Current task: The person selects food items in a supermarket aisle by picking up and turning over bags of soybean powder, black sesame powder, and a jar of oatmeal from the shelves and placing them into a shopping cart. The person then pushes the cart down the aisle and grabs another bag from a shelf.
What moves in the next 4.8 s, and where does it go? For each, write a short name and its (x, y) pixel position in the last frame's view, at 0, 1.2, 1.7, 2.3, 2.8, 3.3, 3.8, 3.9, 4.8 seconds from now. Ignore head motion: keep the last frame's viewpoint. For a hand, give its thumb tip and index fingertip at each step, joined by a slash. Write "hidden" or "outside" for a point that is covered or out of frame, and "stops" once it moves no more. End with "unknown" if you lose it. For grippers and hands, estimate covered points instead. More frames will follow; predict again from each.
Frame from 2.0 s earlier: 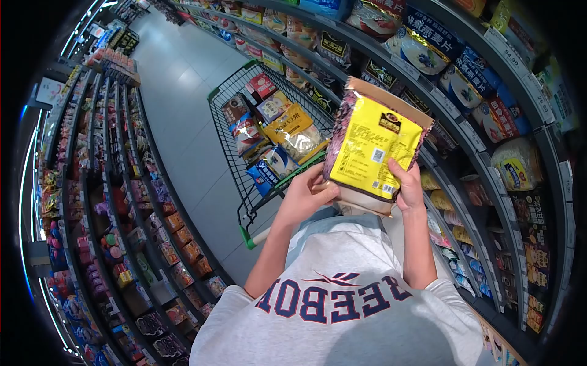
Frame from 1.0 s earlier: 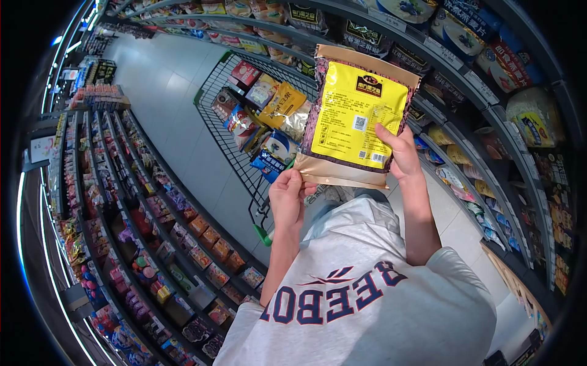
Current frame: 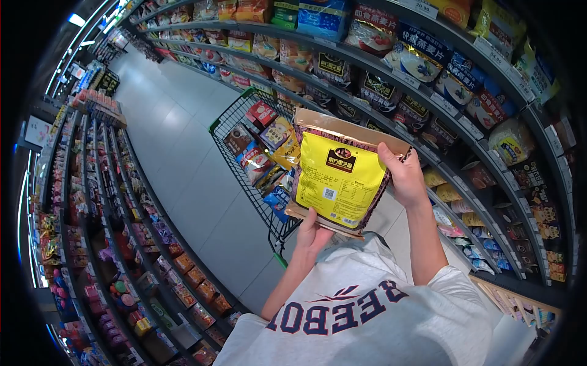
purple and yellow bag of black sesame powder: (341, 176) (340, 207) (324, 210) (298, 190) (297, 149) (298, 143) (297, 143) (298, 142) (292, 146)
left hand: (308, 206)/(323, 190) (303, 209)/(313, 197) (300, 231)/(283, 219) (298, 207)/(290, 198) (301, 165)/(284, 163) (313, 163)/(293, 150) (301, 159)/(292, 149) (302, 160)/(293, 150) (299, 166)/(288, 151)
right hand: (380, 143)/(369, 141) (363, 149)/(344, 141) (335, 222)/(340, 207) (319, 187)/(318, 167) (320, 145)/(318, 133) (316, 160)/(300, 146) (309, 159)/(297, 151) (311, 160)/(299, 150) (309, 167)/(292, 146)

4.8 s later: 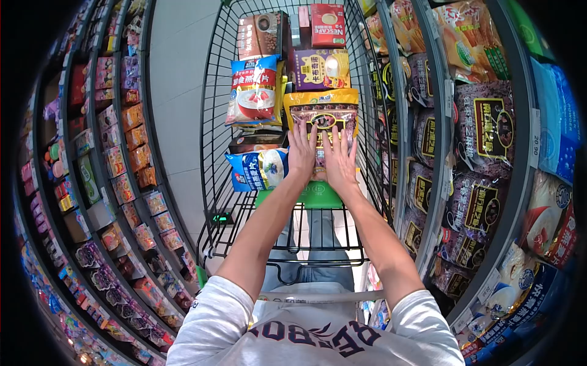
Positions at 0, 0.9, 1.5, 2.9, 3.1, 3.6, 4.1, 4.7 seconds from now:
purple and yellow bag of black sesame powder: (324, 135) (306, 203) stops
wire shopping cart with green trim: (293, 133) (293, 133) (292, 124) (268, 115) (262, 114) (265, 97) (261, 78) (259, 148)
left hand: (311, 153)/(314, 124) (215, 247)/(205, 225) (212, 255)/(208, 242) (180, 241)/(172, 225) (197, 261)/(180, 248) (195, 237)/(188, 227) (189, 220)/(183, 214) (232, 280)/(223, 277)
right hand: (317, 176)/(325, 131) (347, 257)/(368, 233) (373, 263)/(402, 256) (362, 270)/(386, 262) (328, 275)/(362, 256) (342, 257)/(346, 248) (346, 227)/(349, 222) (363, 338)/(384, 346)

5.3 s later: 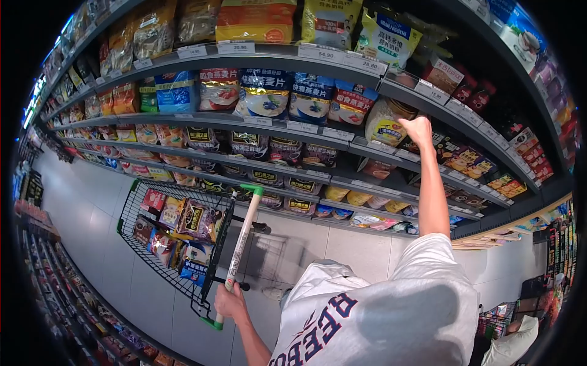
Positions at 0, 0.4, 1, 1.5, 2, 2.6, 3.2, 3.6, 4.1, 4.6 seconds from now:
clear oatmeal jar with gold lid and yellow label: (390, 122) (390, 122) (387, 125) (387, 124) (398, 134) (347, 237) (324, 244) (322, 253) (326, 258) (325, 260)
wire shopping cart with green trim: (179, 238) (199, 232) (222, 234) (236, 240) (248, 244) (253, 256) stops
left hand: (236, 284)/(228, 292) (251, 278)/(243, 291) (272, 281)/(265, 294) (291, 284)/(283, 297) (306, 286)/(297, 296) (342, 281)/(304, 278) (345, 264)/(314, 254) (334, 275)/(302, 267) (346, 286)/(298, 274) (345, 288)/(293, 279)
right hand: (398, 122)/(410, 121) (396, 121)/(400, 114) (391, 122)/(392, 111) (389, 126)/(399, 108) (392, 152)/(421, 132) (358, 253)/(364, 220) (359, 256)/(340, 217) (361, 248)/(332, 231) (368, 256)/(335, 223) (368, 254)/(332, 222)

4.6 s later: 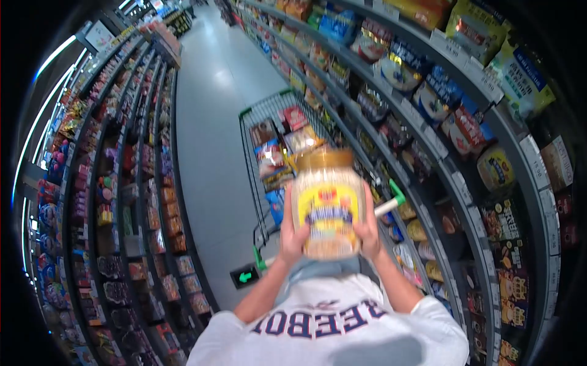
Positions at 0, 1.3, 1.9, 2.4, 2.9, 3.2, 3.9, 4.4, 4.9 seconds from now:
clear oatmeal jar with gold lid and yellow label: (327, 205) (328, 180) (315, 103) (317, 114) (308, 115) (320, 126) (314, 163) (328, 204) (323, 182)
left hand: (308, 227)/(289, 184) (308, 208)/(280, 157) (247, 91)/(262, 69) (259, 184)/(222, 73) (252, 185)/(223, 81) (327, 195)/(231, 88) (297, 194)/(247, 108) (309, 240)/(233, 141) (305, 227)/(236, 147)
right hand: (357, 228)/(362, 182) (360, 210)/(362, 155) (397, 95)/(359, 70) (401, 131)/(377, 61) (321, 200)/(376, 60) (316, 204)/(370, 79) (342, 196)/(376, 95) (402, 193)/(364, 119) (364, 190)/(380, 125)

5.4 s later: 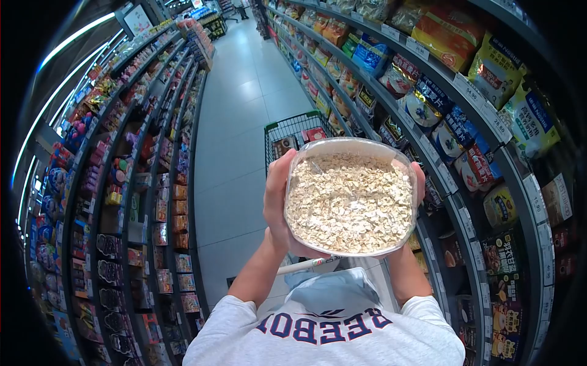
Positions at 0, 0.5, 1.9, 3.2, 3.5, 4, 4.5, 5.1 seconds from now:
clear oatmeal jar with gold lid and yellow label: (350, 197) (351, 196) (354, 201) (337, 177) (333, 217) (335, 247) (334, 201) (318, 161)
left hand: (331, 233)/(280, 156) (317, 217)/(277, 159) (339, 254)/(290, 162) (318, 165)/(298, 133) (313, 202)/(318, 195) (312, 232)/(325, 223) (323, 235)/(311, 213) (307, 214)/(300, 205)
right hand: (408, 219)/(423, 167) (395, 203)/(414, 165) (368, 228)/(410, 168) (360, 182)/(371, 140) (356, 203)/(352, 197) (354, 256)/(351, 217) (356, 215)/(349, 212) (326, 159)/(326, 167)

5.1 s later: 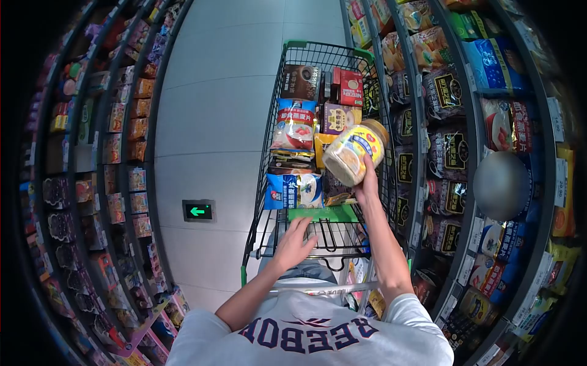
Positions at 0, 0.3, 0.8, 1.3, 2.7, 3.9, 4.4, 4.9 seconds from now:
clear oatmeal jar with gold lid and yellow label: (355, 153) (343, 119) (343, 116) (340, 109) (347, 114) stops
wire shopping cart with green trim: (319, 151) (319, 151) (319, 151) (319, 151) (319, 151) (323, 128) (315, 119) (307, 116)
left hand: (316, 238)/(310, 217) (311, 234)/(310, 219) (307, 228)/(307, 216) (307, 225)/(308, 215) (281, 264)/(278, 253) (271, 258)/(267, 252) (251, 239)/(247, 231) (233, 224)/(229, 217)
right hand: (367, 156)/(357, 157) (348, 122)/(348, 125) (342, 121)/(343, 129) (336, 114)/(351, 111) (350, 279)/(363, 264) (350, 264)/(352, 260) (337, 255)/(342, 245) (335, 253)/(341, 245)

